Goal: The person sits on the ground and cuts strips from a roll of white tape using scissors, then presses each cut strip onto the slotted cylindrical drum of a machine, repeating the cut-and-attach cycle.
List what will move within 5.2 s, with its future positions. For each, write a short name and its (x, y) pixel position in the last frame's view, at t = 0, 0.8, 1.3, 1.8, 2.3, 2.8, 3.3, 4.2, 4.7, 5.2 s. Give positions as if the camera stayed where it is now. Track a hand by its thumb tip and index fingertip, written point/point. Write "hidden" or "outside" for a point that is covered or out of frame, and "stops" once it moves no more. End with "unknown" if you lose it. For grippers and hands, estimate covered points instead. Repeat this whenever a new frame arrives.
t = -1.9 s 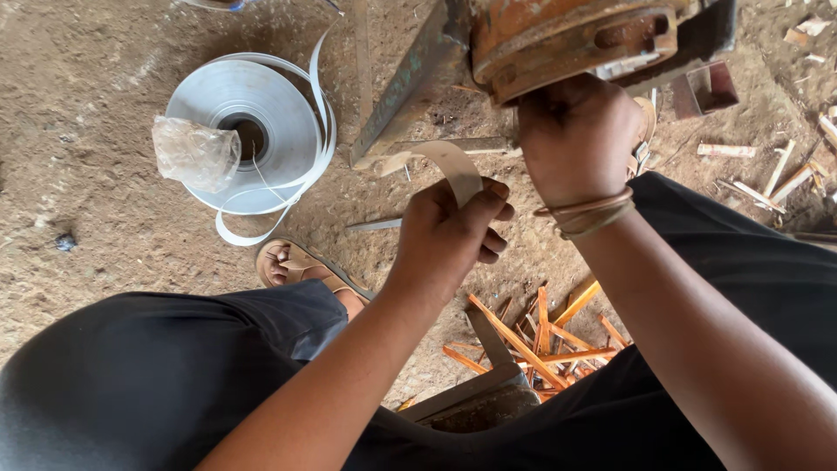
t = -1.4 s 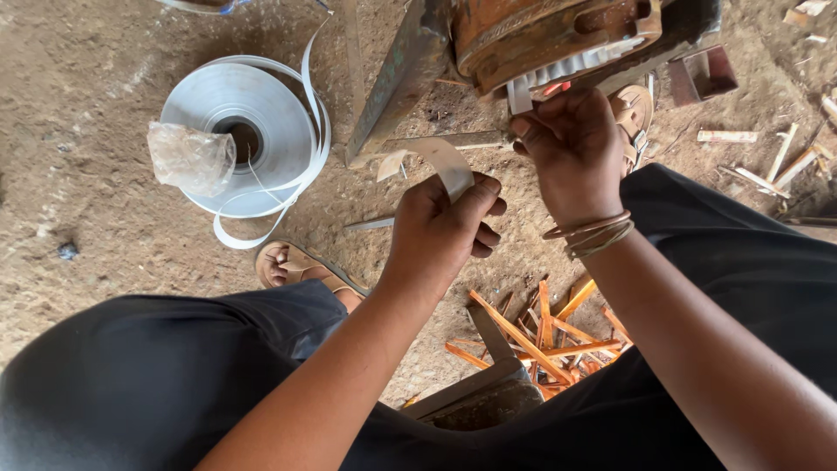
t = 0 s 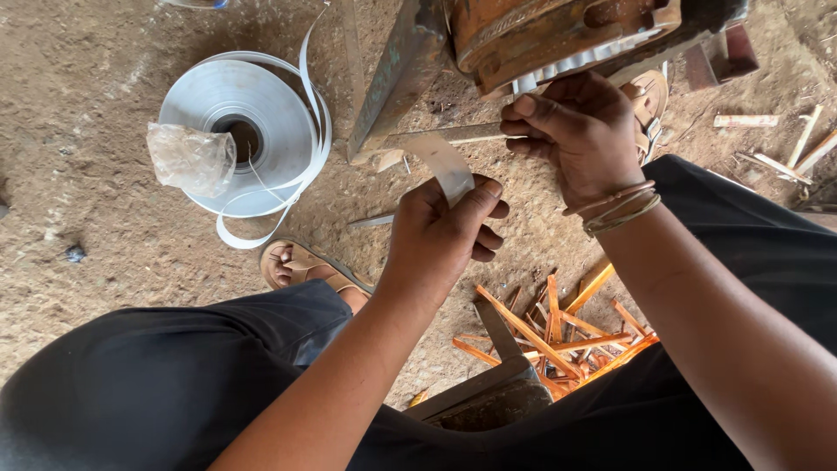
stained beige tape strip: (437, 153) (437, 156) (485, 190) (492, 170) (417, 201) (459, 181) (443, 389) (474, 388) (528, 328) (551, 268)
roll of white tape: (238, 137) (238, 137) (238, 137) (238, 137) (224, 141) (212, 157) (230, 138) stops
left hand: (489, 188)/(494, 191) (483, 189)/(488, 197) (485, 265)/(487, 281) (341, 184)/(335, 168) (396, 259)/(393, 240) (436, 328)/(434, 295) (357, 281)/(360, 256) (233, 197)/(141, 151) (305, 178)/(303, 170) (314, 146)/(313, 140)
right hand: (524, 96)/(535, 97) (517, 93)/(510, 115) (472, 162)/(456, 172) (475, 155)/(468, 158) (405, 199)/(389, 197) (441, 174)/(433, 170) (456, 436)/(458, 405) outside (495, 431)/(502, 420) (510, 387)/(516, 377)

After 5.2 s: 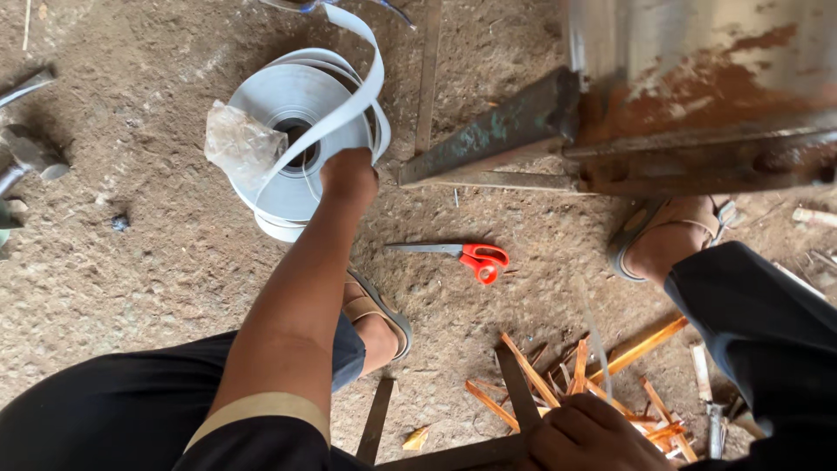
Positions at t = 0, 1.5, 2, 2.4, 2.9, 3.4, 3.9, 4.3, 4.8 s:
stained beige tape strip: (598, 347) (337, 164) (349, 204) (364, 256) (399, 379) outside outside outside (786, 275)
roll of white tape: (299, 143) (276, 162) (256, 178) (269, 236) outside (183, 342) (156, 424) (288, 405) (345, 252)
right hand: (532, 466)/(540, 455) (303, 168)/(310, 157) unknown

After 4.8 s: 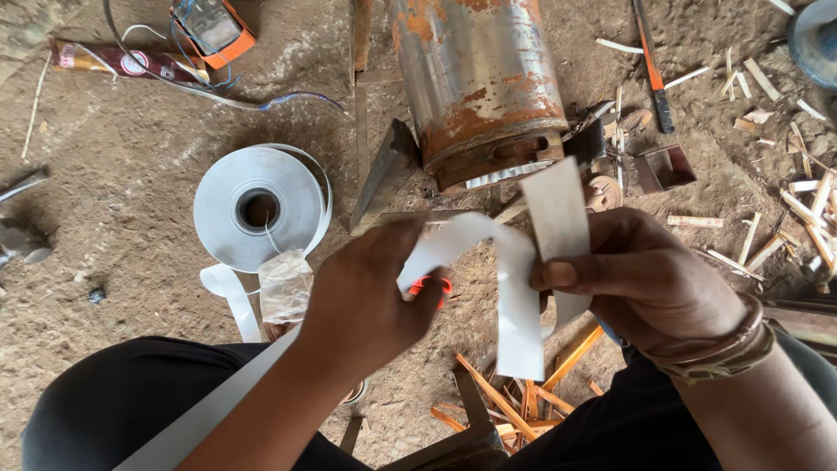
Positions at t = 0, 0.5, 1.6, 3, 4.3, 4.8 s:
stained beige tape strip: (560, 229) (504, 250) (442, 228) (482, 258) (386, 245) (388, 255)
left hand: (441, 271)/(432, 216) (428, 237)/(423, 238) (440, 196)/(475, 190) (488, 252)/(515, 252) unknown
right hand: (561, 272)/(540, 263) (524, 243)/(497, 259) (525, 218)/(530, 210) (507, 252)/(494, 200) (414, 367)/(394, 389) (419, 381)/(406, 396)

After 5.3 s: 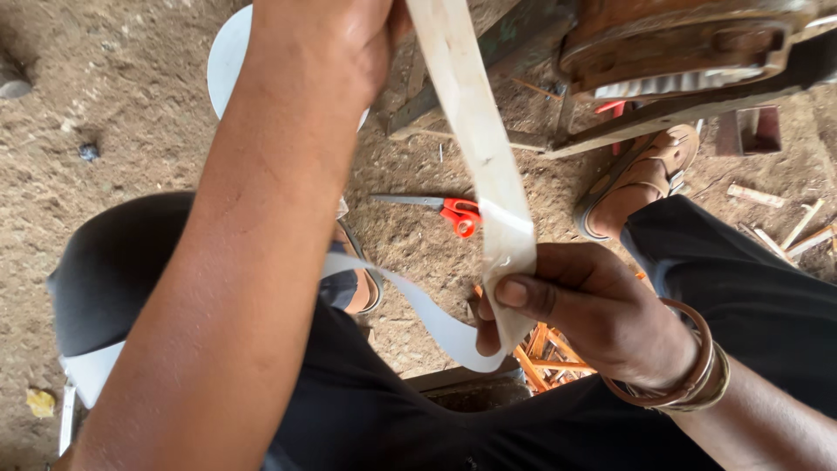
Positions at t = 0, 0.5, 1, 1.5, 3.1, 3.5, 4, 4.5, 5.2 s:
stained beige tape strip: (477, 131) (495, 187) (484, 56) (479, 102) hidden hidden (376, 55) (342, 160) (340, 197)
red-handled scissors: (442, 205) (442, 205) (442, 205) hidden (508, 198) (493, 261) (444, 237) (510, 255) (530, 267)
left hand: outside (521, 219)/(491, 227) (501, 124)/(489, 134) (505, 209)/(512, 188) unknown
right hand: (514, 289)/(483, 299) (492, 243)/(464, 255) (503, 213)/(466, 226) (514, 234)/(485, 224) (508, 291)/(489, 271) (510, 367)/(482, 316) (469, 310)/(448, 293) (510, 299)/(465, 307) (520, 351)/(487, 318)

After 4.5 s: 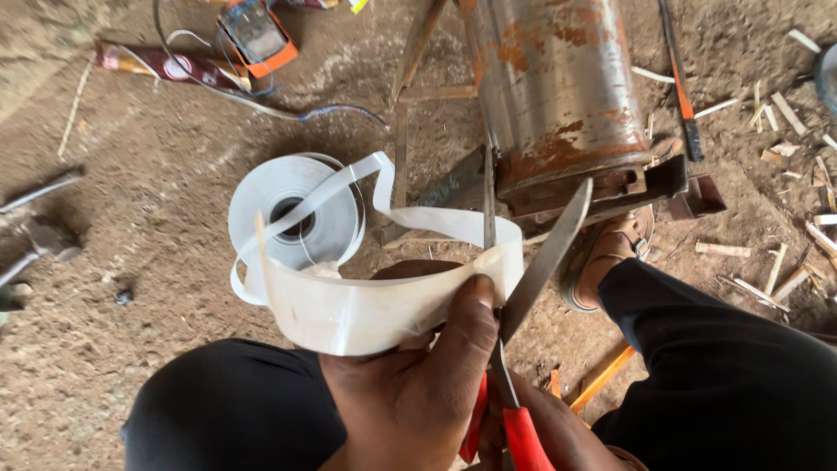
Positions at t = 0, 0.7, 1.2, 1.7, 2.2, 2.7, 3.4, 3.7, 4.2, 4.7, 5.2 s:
stained beige tape strip: (347, 314) (347, 344) (345, 353) (350, 353) (352, 351) (352, 354) (352, 358) (351, 356) (359, 318) (370, 299) (367, 295)
red-handled scissors: (500, 347) (516, 357) (523, 357) (527, 357) (530, 356) (529, 352) (534, 350) (528, 348) (514, 351) (513, 355) (502, 370)
left hand: (478, 301)/(458, 265) (482, 311)/(471, 289) (487, 309)/(476, 282) (485, 313)/(475, 289) (489, 315)/(480, 286) (495, 316)/(484, 287) (497, 315)/(489, 295) (491, 322)/(486, 303) (483, 307)/(465, 273) (478, 304)/(464, 273) (467, 295)/(450, 263)
right hand: (505, 390)/(469, 402) (517, 440)/(488, 410) (527, 429)/(492, 406) outside/(502, 440) (507, 453)/(497, 431) (502, 454)/(480, 420) (512, 463)/(486, 429) (505, 470)/(482, 422) outside/(490, 441) (512, 423)/(487, 454) (509, 389)/(477, 436)

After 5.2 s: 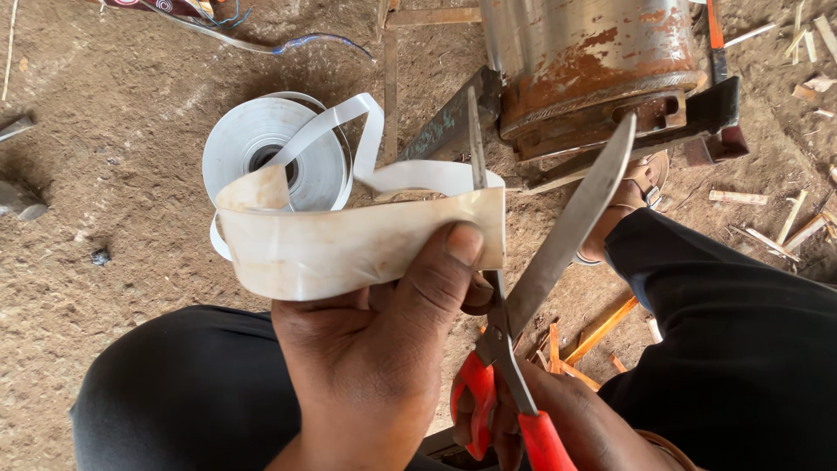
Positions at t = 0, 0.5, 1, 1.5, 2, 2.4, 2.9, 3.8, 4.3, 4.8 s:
stained beige tape strip: (333, 253) (347, 283) (371, 286) (375, 286) (366, 234) (421, 244) (431, 251) (310, 184) (414, 161) (431, 176)
red-handled scissors: (500, 330) (525, 319) (543, 311) (545, 308) (489, 310) (491, 320) (495, 343) (568, 167) outside outside
left hand: (458, 251)/(439, 211) (490, 282)/(473, 232) (506, 293)/(487, 246) (507, 296)/(484, 240) (459, 263)/(461, 243) (513, 280)/(517, 271) (522, 265)/(523, 254) (403, 189)/(375, 143) (497, 214)/(496, 191) (505, 236)/(503, 215)
right hand: (507, 350)/(472, 399) (533, 423)/(491, 378) (576, 448)/(500, 401) (542, 426)/(509, 402) (479, 403)/(501, 369) (495, 366)/(508, 339) (494, 365)/(480, 346) (587, 263)/(593, 223) outside outside

